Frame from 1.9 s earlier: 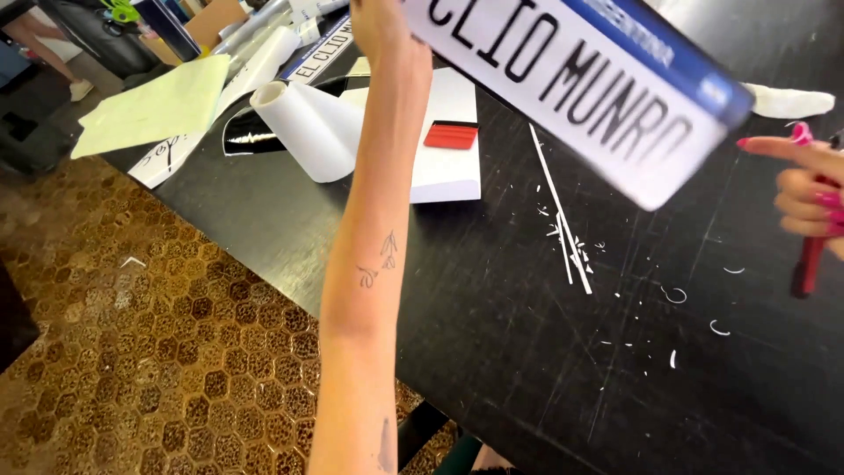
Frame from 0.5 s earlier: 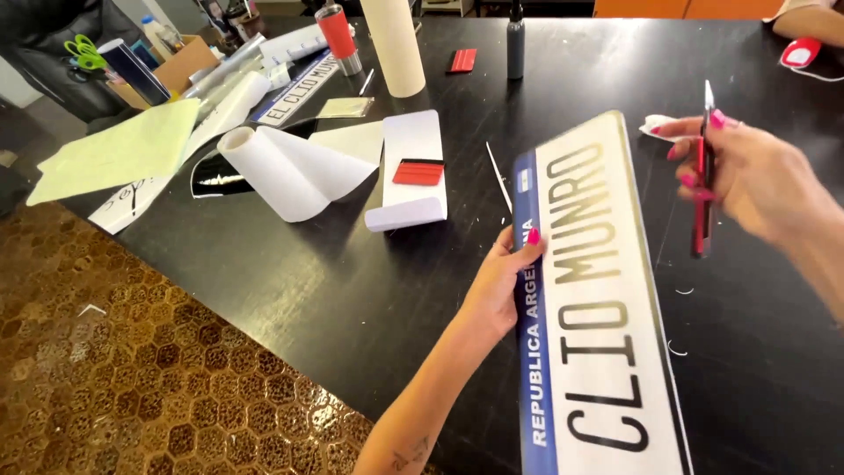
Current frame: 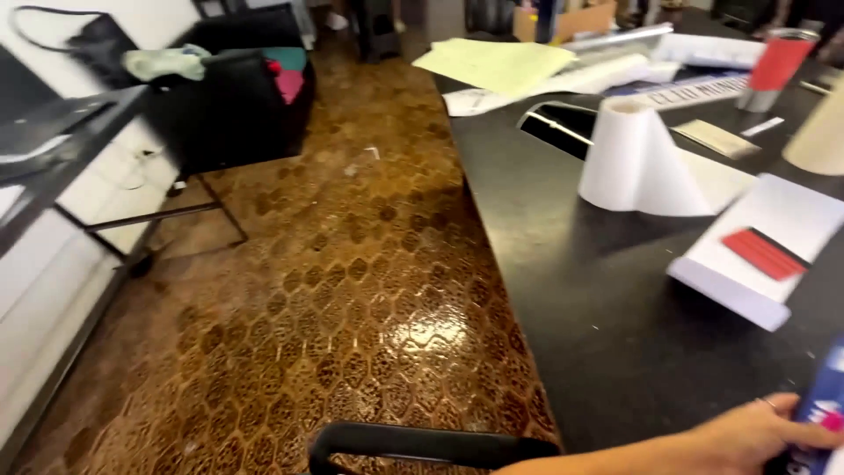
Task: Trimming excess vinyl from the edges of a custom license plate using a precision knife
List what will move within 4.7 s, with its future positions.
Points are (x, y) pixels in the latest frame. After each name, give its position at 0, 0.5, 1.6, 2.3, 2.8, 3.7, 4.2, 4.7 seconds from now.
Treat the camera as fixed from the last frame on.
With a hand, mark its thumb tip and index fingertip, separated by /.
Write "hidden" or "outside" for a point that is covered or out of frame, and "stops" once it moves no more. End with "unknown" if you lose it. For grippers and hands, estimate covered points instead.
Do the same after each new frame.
white and blue license plate: (824, 422) (828, 447) outside outside outside outside outside outside
left hand: (836, 431)/(825, 411) (815, 406)/(808, 388) outside outside outside (828, 439)/(839, 431) (821, 436)/(828, 430) (803, 430)/(808, 424)

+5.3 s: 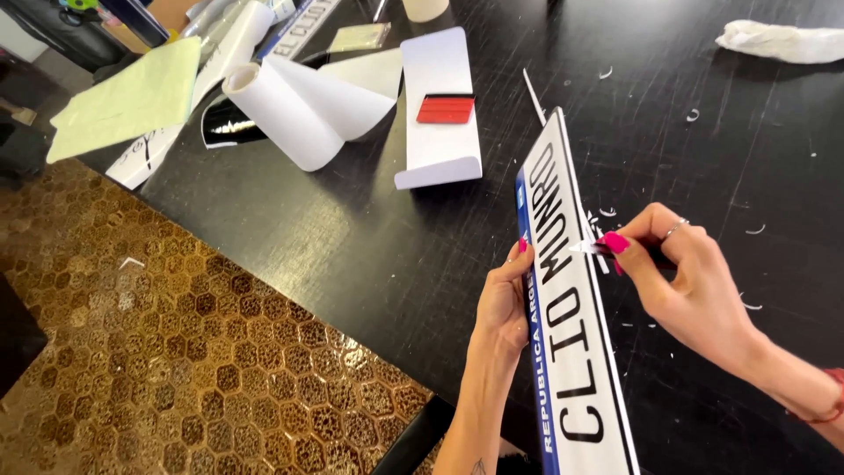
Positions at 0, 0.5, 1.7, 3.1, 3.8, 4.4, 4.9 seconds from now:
white and blue license plate: (568, 306) (563, 306) (569, 318) (594, 319) (591, 320) (579, 321) (579, 325)
red precision knife: (629, 252) (630, 300) (751, 239) (671, 113) (657, 131) (645, 173) (642, 185)
left hand: (537, 246)/(545, 233) (532, 249)/(540, 235) (492, 248)/(487, 231) (559, 257)/(571, 242) (557, 260)/(568, 241) (548, 264)/(559, 246) (547, 265)/(560, 248)
right hand: (616, 239)/(620, 267) (620, 290)/(619, 313) (770, 260)/(748, 212) (649, 92)/(648, 146) (630, 105)/(643, 152) (619, 158)/(642, 189) (617, 166)/(644, 200)

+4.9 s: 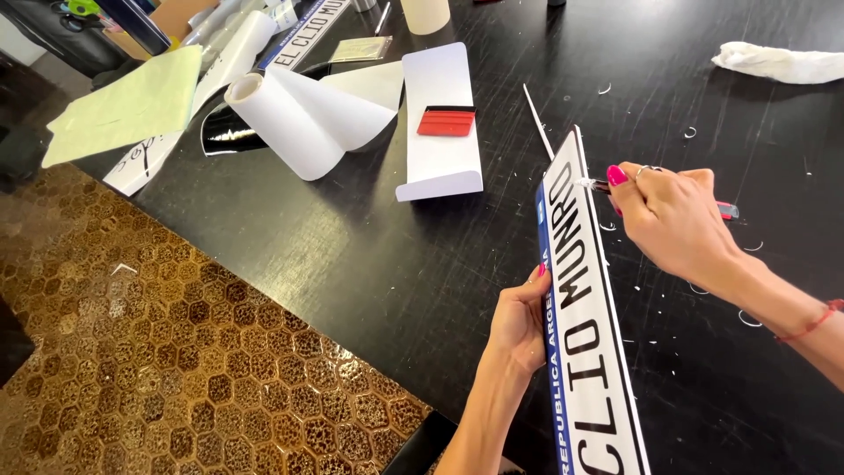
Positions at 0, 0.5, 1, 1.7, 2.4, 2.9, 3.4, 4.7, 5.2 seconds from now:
white and blue license plate: (587, 335) (588, 334) (587, 336) (583, 334) (573, 334) (561, 333) (605, 324) (610, 330) (594, 337)
red precision knife: (651, 197) (655, 202) (656, 219) (654, 241) (646, 280) (646, 355) (658, 134) (687, 212) (645, 209)
left hand: (555, 275)/(567, 258) (557, 276)/(569, 261) (556, 276)/(569, 263) (553, 275)/(566, 264) (542, 274)/(556, 265) (533, 271)/(544, 260) (543, 260)/(540, 243) (560, 263)/(566, 244) (554, 276)/(560, 258)
right hand: (626, 178)/(654, 211) (628, 182)/(655, 222) (624, 196)/(662, 231) (623, 222)/(661, 256) (614, 267)/(648, 303) (616, 344)/(646, 388) (656, 130)/(639, 171) (672, 180)/(646, 200) (628, 191)/(642, 233)

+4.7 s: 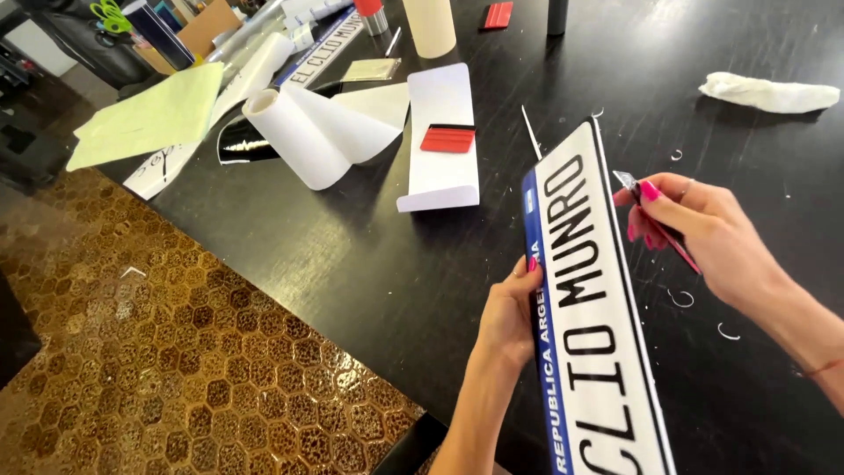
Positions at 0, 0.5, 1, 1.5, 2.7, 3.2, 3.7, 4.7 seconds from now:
white and blue license plate: (589, 330) (576, 337) (575, 336) (574, 342) (575, 359) (612, 292) (632, 270) (627, 318)
red precision knife: (657, 220) (621, 218) (620, 229) (623, 263) (642, 367) hidden hidden (717, 225)
left hand: (544, 267)/(551, 249) (539, 279)/(546, 264) (538, 282)/(546, 265) (538, 284)/(549, 268) (537, 298)/(543, 281) (573, 287)/(571, 275) (594, 269)/(596, 251) (578, 256)/(584, 244)
right hand: (643, 192)/(621, 210) (606, 201)/(618, 240) (606, 223)/(632, 248) (606, 241)/(634, 276) (603, 355)/(570, 371) (593, 118)/(591, 158) (702, 233)/(678, 247) (734, 259)/(714, 202)

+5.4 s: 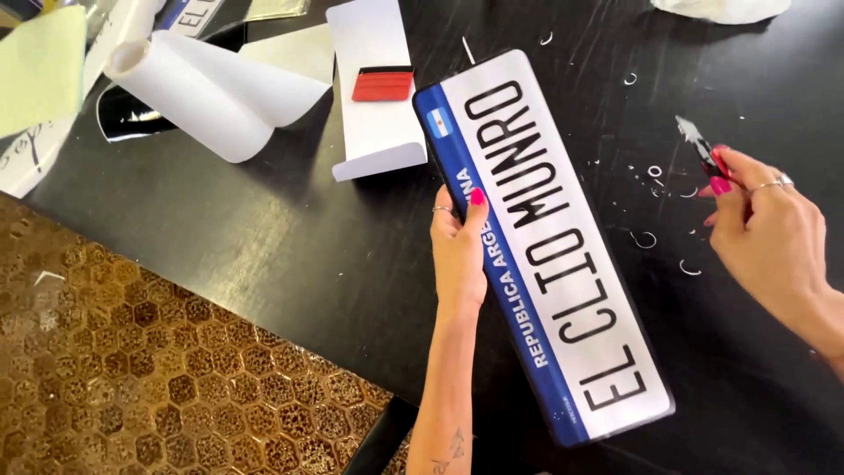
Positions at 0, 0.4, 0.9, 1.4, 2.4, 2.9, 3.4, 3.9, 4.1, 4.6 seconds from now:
white and blue license plate: (543, 251) (569, 255) (606, 283) (590, 268) (588, 271) stops
red precision knife: (719, 168) (730, 177) (694, 184) (672, 186) (670, 216) (668, 188) (662, 212) (663, 205) (665, 215) (663, 186)
left hand: (481, 194)/(478, 181) (497, 187)/(496, 173) (564, 229)/(575, 210) (550, 221)/(560, 200) (547, 219)/(557, 203) stops
right hand: (737, 193)/(720, 153) (738, 174)/(724, 161) (670, 160)/(671, 213) (650, 165)/(669, 212) (645, 210)/(683, 242) (647, 178)/(671, 204) (644, 206)/(667, 233) (644, 199)/(661, 228) (643, 204)/(672, 234) (633, 166)/(646, 209)

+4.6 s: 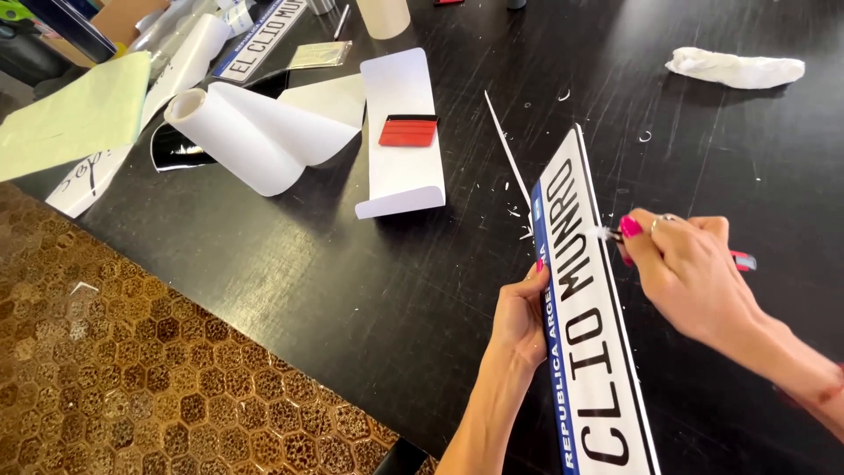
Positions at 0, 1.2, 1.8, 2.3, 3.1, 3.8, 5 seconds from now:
white and blue license plate: (589, 319) (580, 317) (580, 315) (585, 323) (584, 314) (593, 331) (538, 222)
red precision knife: (666, 245) (641, 244) (657, 324) (653, 279) (672, 362) (630, 117) (714, 233)
left hand: (552, 269)/(564, 253) (545, 266)/(556, 252) (544, 267)/(556, 251) (547, 267)/(559, 251) (547, 267)/(558, 248) (548, 273)/(554, 256) (461, 173)/(442, 141)
right hand: (638, 225)/(650, 267) (619, 221)/(634, 265) (633, 311)/(630, 348) (629, 254)/(650, 301) (648, 344)/(647, 384) (632, 121)/(609, 138) (706, 241)/(666, 185)

